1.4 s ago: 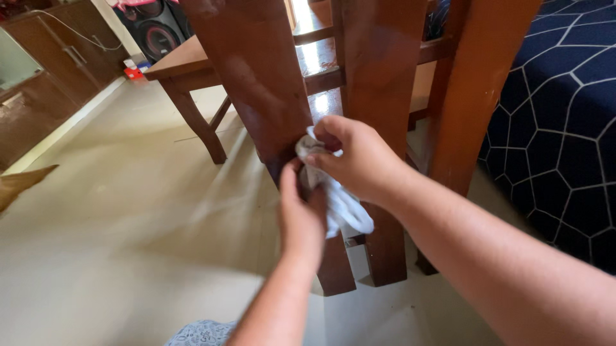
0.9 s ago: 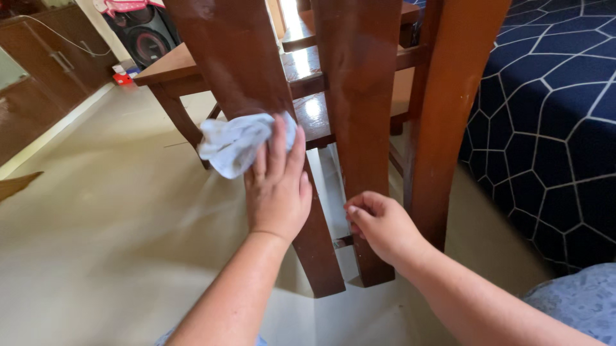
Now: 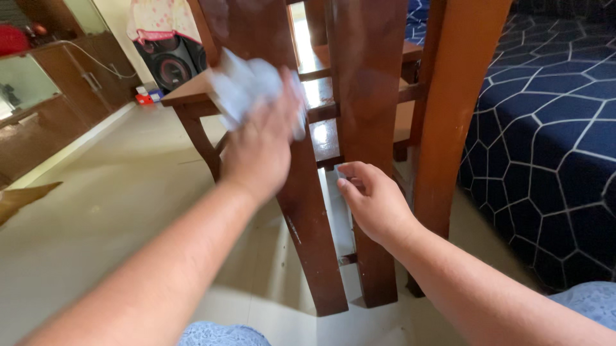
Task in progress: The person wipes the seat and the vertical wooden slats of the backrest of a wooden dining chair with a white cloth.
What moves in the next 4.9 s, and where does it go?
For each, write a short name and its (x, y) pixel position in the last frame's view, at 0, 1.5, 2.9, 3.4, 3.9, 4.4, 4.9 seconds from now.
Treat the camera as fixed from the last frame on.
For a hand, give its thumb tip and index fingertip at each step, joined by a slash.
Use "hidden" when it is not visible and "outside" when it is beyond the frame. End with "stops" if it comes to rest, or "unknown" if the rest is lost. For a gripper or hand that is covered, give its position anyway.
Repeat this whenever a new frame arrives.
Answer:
white cloth: (252, 88) outside (281, 187) (277, 221) (286, 238) (362, 229) (379, 160)
left hand: (278, 135)/(301, 95) (273, 38)/outside (278, 206)/(310, 184) (273, 247)/(310, 226) (282, 261)/(310, 244) (351, 238)/(356, 229) (254, 108)/(230, 102)
right hand: (340, 181)/(341, 170) (331, 85)/(334, 15) (350, 121)/(362, 67) (354, 125)/(367, 72) (347, 180)/(359, 133) (359, 239)/(362, 222) (352, 158)/(391, 155)

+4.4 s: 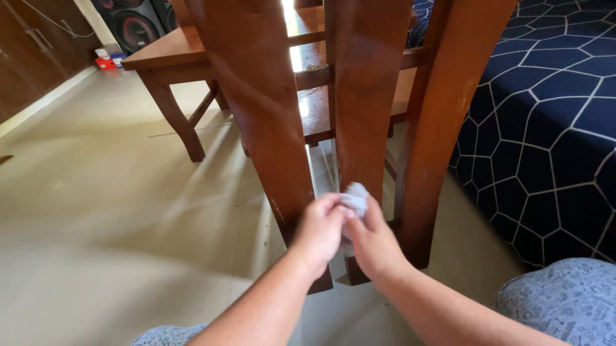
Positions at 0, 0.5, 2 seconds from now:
white cloth: (353, 202) (372, 129) (350, 150)
left hand: (341, 212)/(347, 202) (235, 65)/(206, 59) (254, 82)/(238, 88)
right hand: (351, 212)/(353, 195) (345, 127)/(385, 124) (410, 123)/(370, 136)

